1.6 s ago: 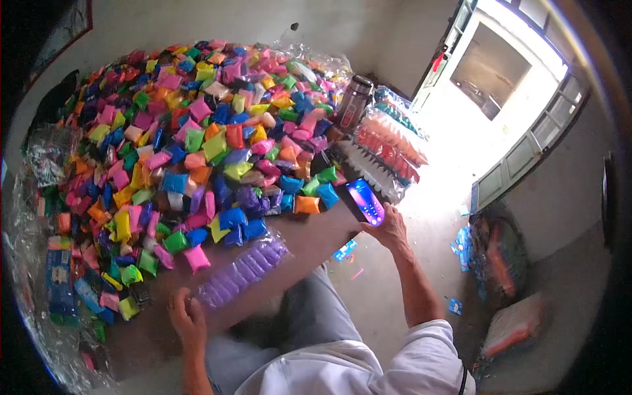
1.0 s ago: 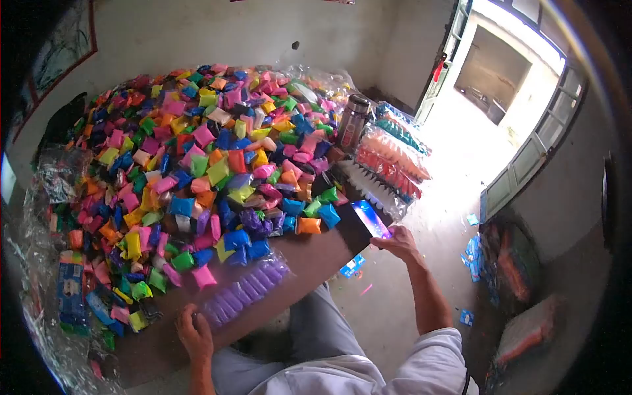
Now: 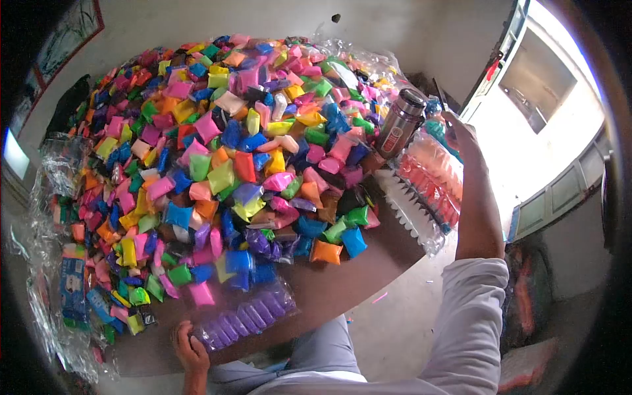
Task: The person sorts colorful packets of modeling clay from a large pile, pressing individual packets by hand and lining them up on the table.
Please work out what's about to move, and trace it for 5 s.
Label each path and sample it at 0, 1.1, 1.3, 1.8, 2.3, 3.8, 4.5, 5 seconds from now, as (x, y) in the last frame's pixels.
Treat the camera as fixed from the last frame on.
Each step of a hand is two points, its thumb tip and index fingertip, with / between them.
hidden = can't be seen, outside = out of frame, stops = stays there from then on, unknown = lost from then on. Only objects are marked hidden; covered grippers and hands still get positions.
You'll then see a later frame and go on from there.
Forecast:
clear bag of purple clay packets: (245, 318) (245, 318) (245, 318) (245, 318) (224, 325) (242, 318) (252, 309) (247, 311)
left hand: (193, 336)/(189, 326) (193, 337)/(189, 328) (194, 337)/(189, 325) (168, 341)/(168, 330) (158, 339)/(167, 332) (211, 341)/(193, 319) (218, 335)/(203, 317) (216, 334)/(203, 319)
right hand: (444, 115)/(451, 129) (424, 121)/(432, 124) (458, 106)/(459, 103) (260, 340)/(235, 307) (220, 335)/(219, 305) (246, 336)/(230, 315) (287, 312)/(281, 291) (248, 339)/(231, 307)

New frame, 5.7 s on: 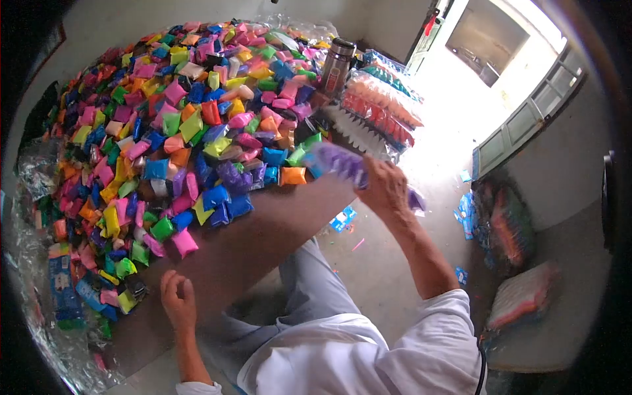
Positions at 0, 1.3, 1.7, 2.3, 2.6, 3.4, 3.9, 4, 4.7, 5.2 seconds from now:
clear bag of purple clay packets: (361, 174) (355, 158) (345, 143) (356, 150) stops
right hand: (359, 185)/(366, 164) (355, 164)/(350, 143) (347, 145)/(338, 125) (393, 118)/(392, 111) (431, 164)/(429, 157) (211, 252)/(222, 252) (210, 255)/(222, 255) (210, 254)/(218, 252) stops

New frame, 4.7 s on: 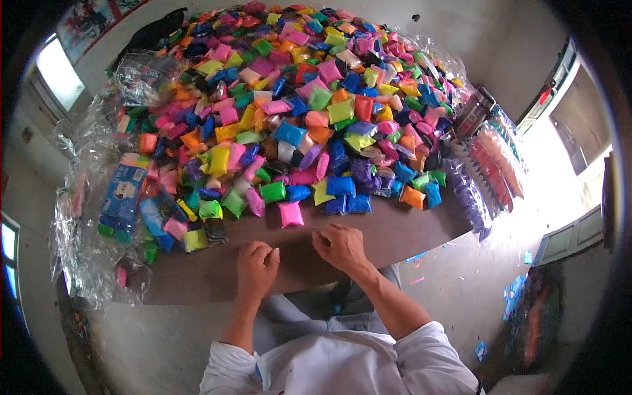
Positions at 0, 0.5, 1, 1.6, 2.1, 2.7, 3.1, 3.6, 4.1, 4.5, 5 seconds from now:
pink clay packet: (255, 201) (255, 201) (255, 201) (255, 201) (255, 201) (255, 201) (253, 204) (265, 216) (269, 225) (301, 183) (297, 176)
left hand: (277, 251)/(270, 254) (276, 252)/(270, 254) (276, 251)/(270, 254) (274, 251)/(269, 252) (273, 251)/(269, 253) (237, 188)/(243, 192) (225, 208)/(236, 212) (228, 225)/(240, 226) (252, 217)/(265, 219) (246, 229)/(251, 231) (250, 243)/(247, 247)
right hand: (317, 234)/(330, 241) (316, 236)/(326, 237) (318, 236)/(328, 242) (317, 238)/(329, 242) (318, 236)/(325, 236) (260, 164)/(259, 149) (254, 208)/(255, 197) (268, 219)/(266, 199) (273, 241)/(277, 232) (311, 195)/(312, 182) (304, 182)/(307, 169)

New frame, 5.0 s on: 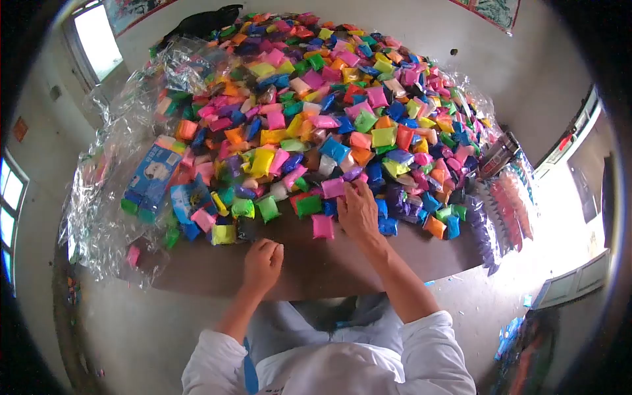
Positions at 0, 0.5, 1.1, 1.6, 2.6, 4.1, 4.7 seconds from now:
teal clay packet: (292, 109) (292, 109) (300, 91) (306, 254) (298, 253) (304, 85) (304, 85)
left hand: (281, 247)/(277, 249) (283, 248)/(279, 250) (281, 247)/(278, 250) (291, 250)/(297, 258) (298, 250)/(303, 259) (307, 257)/(310, 261) (308, 260)/(309, 262)
right hand: (343, 198)/(348, 185) (325, 132)/(326, 127) (303, 92)/(306, 85) (317, 254)/(312, 239) (317, 251)/(316, 248) (429, 230)/(432, 228) (418, 215)/(423, 214)

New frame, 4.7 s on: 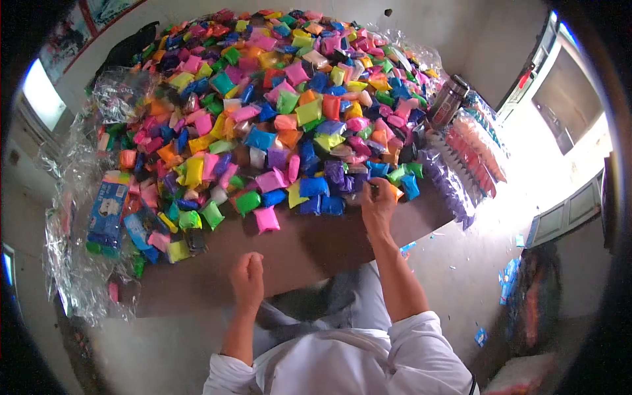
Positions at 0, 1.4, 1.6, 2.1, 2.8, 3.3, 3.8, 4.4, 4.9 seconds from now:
red clay packet: (331, 107) (332, 107) (334, 107) (290, 196) (283, 207) (268, 209) (272, 211) (265, 234) (227, 250)
left hand: (257, 258)/(260, 258) (256, 159)/(257, 163) (248, 166)/(253, 170) (282, 180)/(288, 186) (272, 201)/(283, 206) (251, 205)/(267, 213) (263, 219)/(270, 216) (255, 243)/(261, 242) (214, 253)/(227, 263)
right hand: (365, 184)/(370, 181) (328, 108)/(338, 100) (340, 107)/(344, 99) (292, 188)/(293, 182) (287, 200)/(292, 198) (273, 210)/(267, 209) (277, 219)/(273, 212) (267, 240)/(265, 236) (236, 257)/(230, 253)

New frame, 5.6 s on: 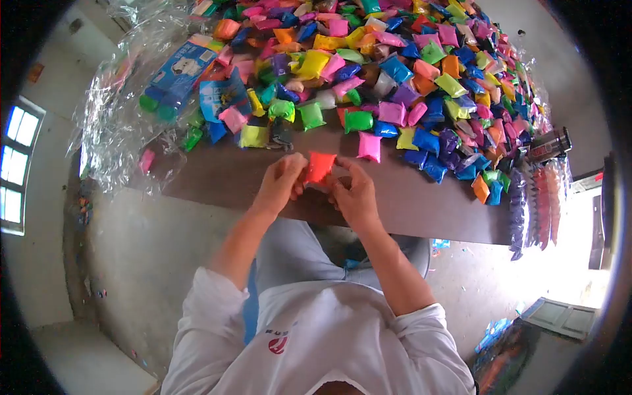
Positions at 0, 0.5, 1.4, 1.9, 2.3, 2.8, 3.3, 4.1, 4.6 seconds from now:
red clay packet: (319, 168) (317, 169) (324, 182) (329, 185) (328, 184) (323, 181) (335, 183) (340, 183) (314, 177)
left hand: (296, 155)/(307, 170) (314, 177)/(314, 168) (312, 184)/(312, 169) (315, 184)/(317, 170) (319, 180)/(318, 170) (286, 168)/(289, 165) (316, 180)/(317, 170) (312, 184)/(312, 177) (280, 181)/(283, 181)
right hand: (329, 179)/(330, 168) (329, 188)/(324, 168) (335, 190)/(330, 170) (342, 184)/(343, 171) (342, 197)/(340, 179) (332, 181)/(329, 170) (359, 177)/(355, 165) (363, 186)/(363, 173) (321, 196)/(323, 181)

